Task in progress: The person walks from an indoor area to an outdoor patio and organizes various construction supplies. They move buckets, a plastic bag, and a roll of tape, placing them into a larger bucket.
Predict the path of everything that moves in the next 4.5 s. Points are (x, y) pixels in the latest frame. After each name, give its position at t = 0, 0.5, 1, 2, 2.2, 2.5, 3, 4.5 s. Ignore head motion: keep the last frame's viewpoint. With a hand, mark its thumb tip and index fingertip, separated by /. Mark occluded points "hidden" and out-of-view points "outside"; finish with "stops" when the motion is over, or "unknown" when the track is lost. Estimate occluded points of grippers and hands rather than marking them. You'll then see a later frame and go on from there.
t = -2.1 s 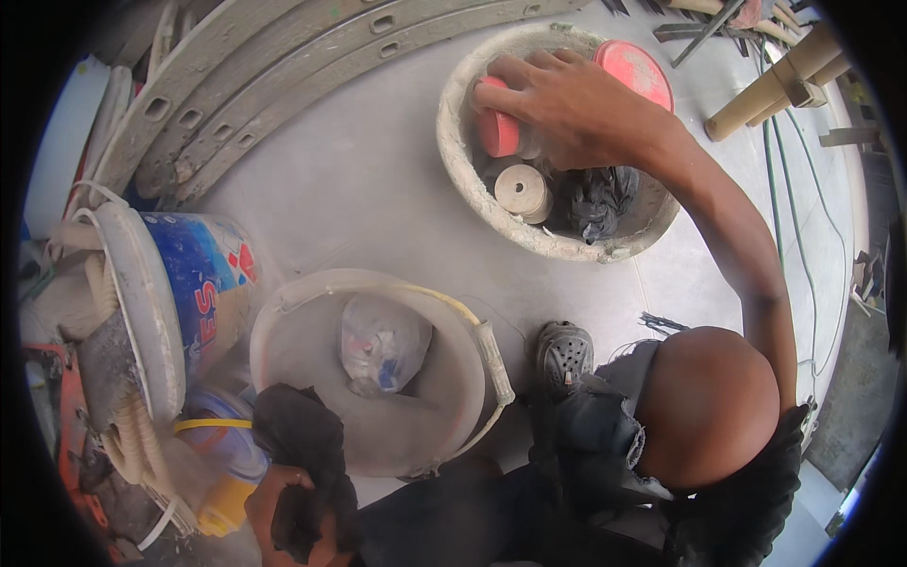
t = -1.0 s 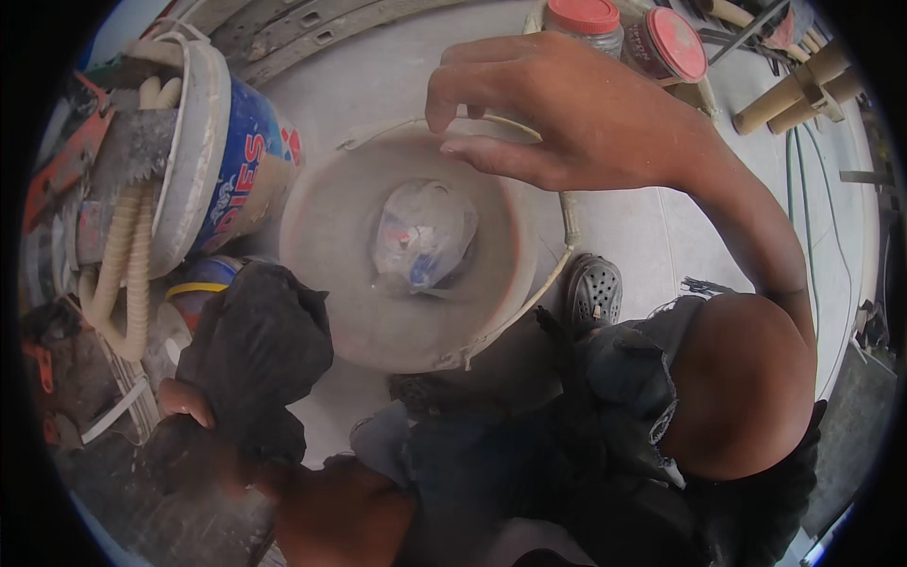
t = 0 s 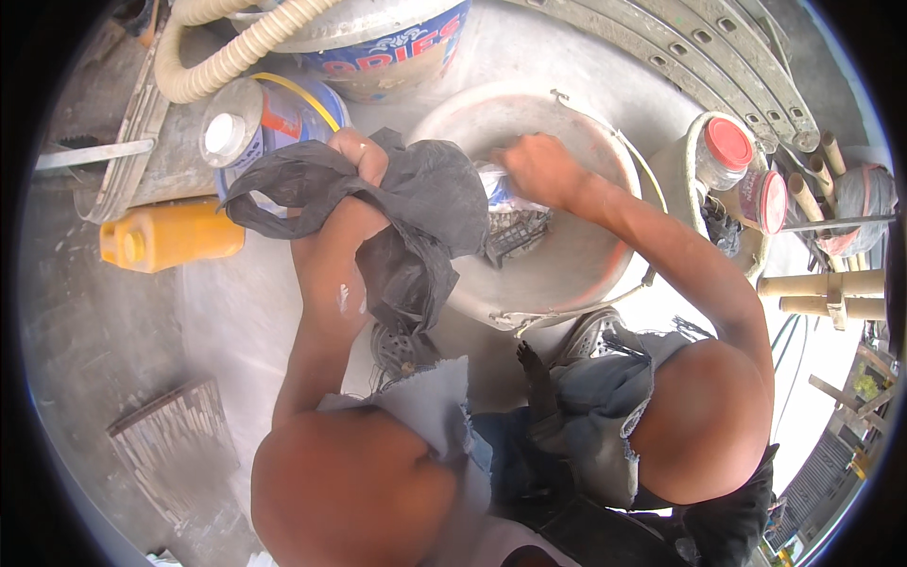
black plastic bag: (404, 213) (412, 191) (488, 203) (512, 231) stops
white and blue printed plastic bag: (507, 190) (564, 209) (611, 185) (550, 188) (647, 211) (758, 382) (684, 502) (734, 452)
left hand: (382, 211)/(374, 182) (389, 167)/(384, 145) (475, 218)/(484, 199) (434, 203)/(455, 180) (422, 185)/(449, 181) (423, 175)/(447, 170) (442, 170)/(461, 165) (414, 170)/(421, 166)
right hand: (512, 170)/(503, 168) (578, 179)/(575, 180) (639, 147)/(624, 152) (570, 179)/(561, 168) (682, 202)/(666, 192) (754, 402)/(760, 386) (677, 513)/(685, 511) (735, 464)/(742, 450)

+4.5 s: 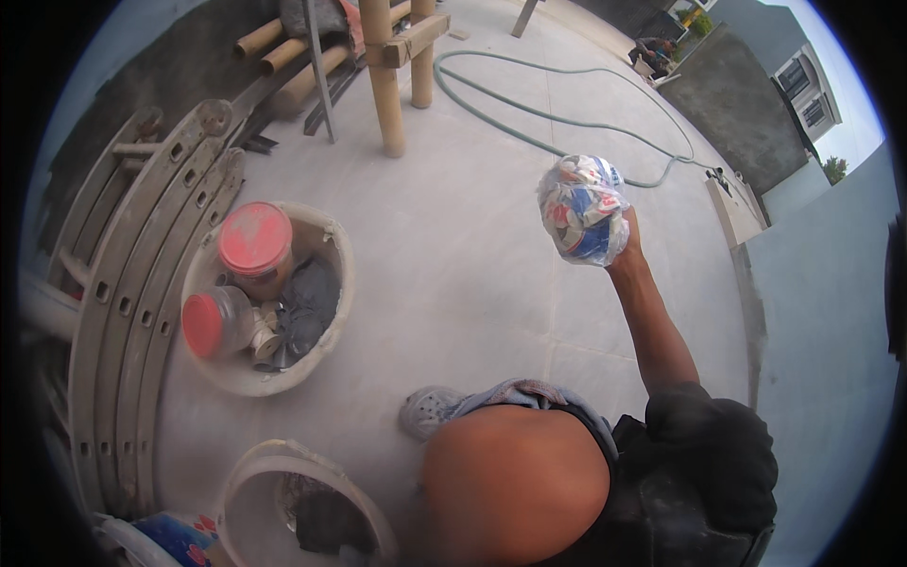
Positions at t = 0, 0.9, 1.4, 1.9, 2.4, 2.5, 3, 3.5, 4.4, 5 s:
black plastic bag: (332, 520) (332, 520) (332, 520) (332, 520) (286, 488) (266, 481) (237, 461) (237, 461) hidden hidden
white and blue printed plastic bag: (584, 210) (292, 563) (286, 534) (297, 531) (220, 505) (220, 505) (220, 505) (220, 505) hidden hidden
dusty pinkish bucket with handle: (305, 507) (305, 507) (305, 507) (309, 524) (248, 492) (228, 483) (199, 463) (199, 463) hidden hidden
left hand: outside outside/(276, 566) outside (376, 565)/(371, 554) (317, 553)/(314, 546) (289, 539)/(286, 532) (263, 533)/(264, 507) outside unknown
right hand: (602, 195)/(584, 187) (275, 529)/(275, 537) (271, 511)/(269, 515) (323, 507)/(300, 511) (335, 248)/(353, 204) (350, 250)/(374, 227) (442, 537)/(363, 553) (308, 474)/(295, 475) unknown

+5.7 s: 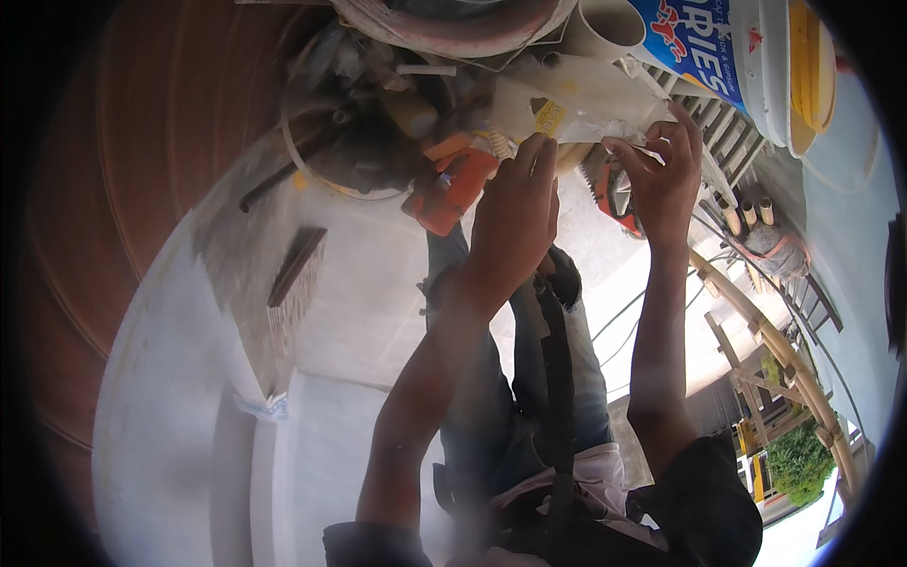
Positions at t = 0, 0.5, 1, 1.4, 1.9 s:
white sack with yellow label: (574, 102) (576, 101) (570, 102) (585, 120) (611, 145)
left hand: (550, 182)/(552, 145) (530, 169)/(533, 132) (544, 142)/(540, 129) (534, 175)/(539, 166) (565, 196)/(569, 183)
right hand: (612, 141)/(646, 133) (593, 138)/(622, 133) (606, 145)/(619, 126) (635, 184)/(622, 161) (673, 219)/(668, 204)

